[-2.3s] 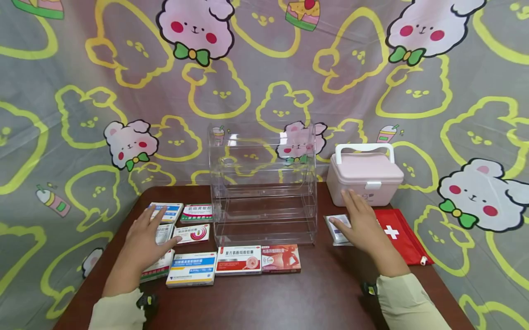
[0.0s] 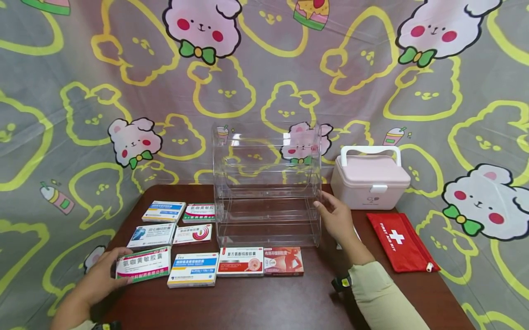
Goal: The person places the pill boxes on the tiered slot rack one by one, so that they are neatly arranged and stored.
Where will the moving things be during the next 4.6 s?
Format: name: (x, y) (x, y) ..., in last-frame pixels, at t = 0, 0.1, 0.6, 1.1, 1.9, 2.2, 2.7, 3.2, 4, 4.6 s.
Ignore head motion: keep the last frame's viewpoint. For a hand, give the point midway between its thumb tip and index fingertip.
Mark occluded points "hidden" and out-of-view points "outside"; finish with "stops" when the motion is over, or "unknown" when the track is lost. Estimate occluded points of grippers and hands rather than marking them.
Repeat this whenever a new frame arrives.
white medicine box with green and magenta stripes: (143, 265) (142, 265) (141, 262) (162, 224) (236, 164) (253, 145) (262, 124) (270, 125) (284, 128) (292, 132)
left hand: (130, 267) (128, 266) (119, 256) (137, 223) (211, 167) (229, 147) (240, 121) (250, 119) (264, 120) (272, 123)

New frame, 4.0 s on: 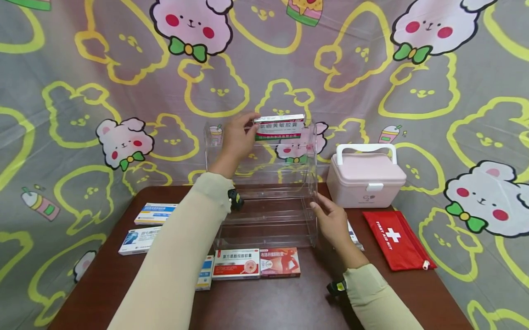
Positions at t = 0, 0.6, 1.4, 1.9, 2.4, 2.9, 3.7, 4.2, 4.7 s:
white medicine box with blue head picture: (139, 240) (139, 240) (139, 240) (139, 240) (143, 241) (144, 239) (141, 248) (133, 249) (130, 247)
left hand: (258, 119) (266, 122) (243, 130) (184, 196) (138, 235) (136, 236) (128, 250) (122, 252) (109, 248)

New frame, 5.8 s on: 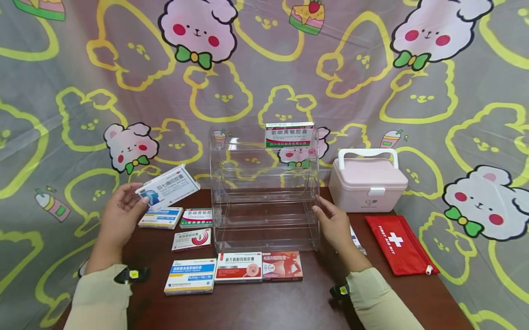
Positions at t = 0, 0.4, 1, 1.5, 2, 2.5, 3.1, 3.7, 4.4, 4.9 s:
white medicine box with blue head picture: (168, 188) (194, 158) (224, 118) (236, 111) (233, 113) (232, 120) (235, 131) (236, 132) stops
left hand: (145, 192) (172, 161) (202, 125) (215, 117) (213, 114) (210, 117) (215, 119) (216, 121) (217, 125) (218, 126)

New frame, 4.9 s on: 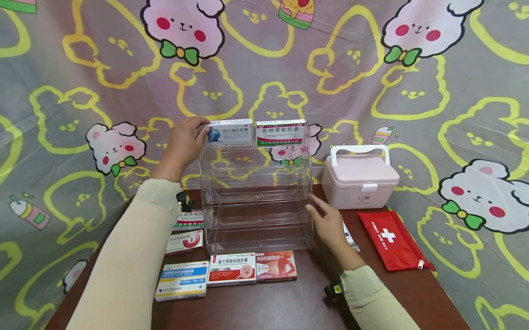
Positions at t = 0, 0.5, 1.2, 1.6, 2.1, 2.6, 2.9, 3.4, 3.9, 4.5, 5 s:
white medicine box with blue and yellow stripes: hidden (157, 217) (157, 217) (151, 219) (151, 219) (147, 228) (146, 230) (143, 232) (138, 239) (133, 240) (134, 237)
left hand: (207, 125) (174, 148) (142, 211) (141, 217) (144, 224) (137, 235) (135, 236) (136, 230) (131, 240) (118, 239) (114, 236)

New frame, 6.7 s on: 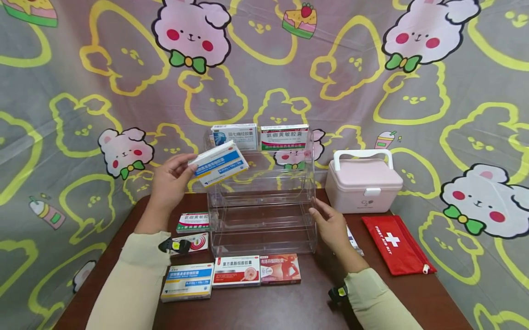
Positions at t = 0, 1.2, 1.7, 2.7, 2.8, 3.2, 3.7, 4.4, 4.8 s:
white medicine box with blue and yellow stripes: (219, 164) (257, 153) (269, 160) (284, 162) stops
left hand: (195, 159) (242, 146) (254, 152) (270, 152) (271, 152) (271, 153) (262, 154) (201, 201) (187, 216)

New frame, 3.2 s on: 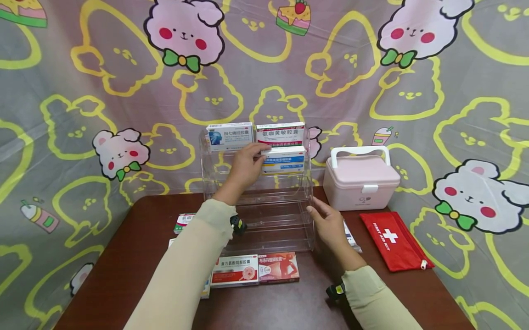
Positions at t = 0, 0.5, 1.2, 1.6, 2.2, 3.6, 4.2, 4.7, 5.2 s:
white medicine box with green and magenta stripes: (184, 222) (184, 222) (184, 222) (191, 223) (192, 221) (186, 218) (181, 219) (180, 219) (173, 207)
left hand: (267, 151) (259, 153) (198, 202) (185, 216) (182, 218) (174, 222) (166, 219) (164, 219) (152, 210)

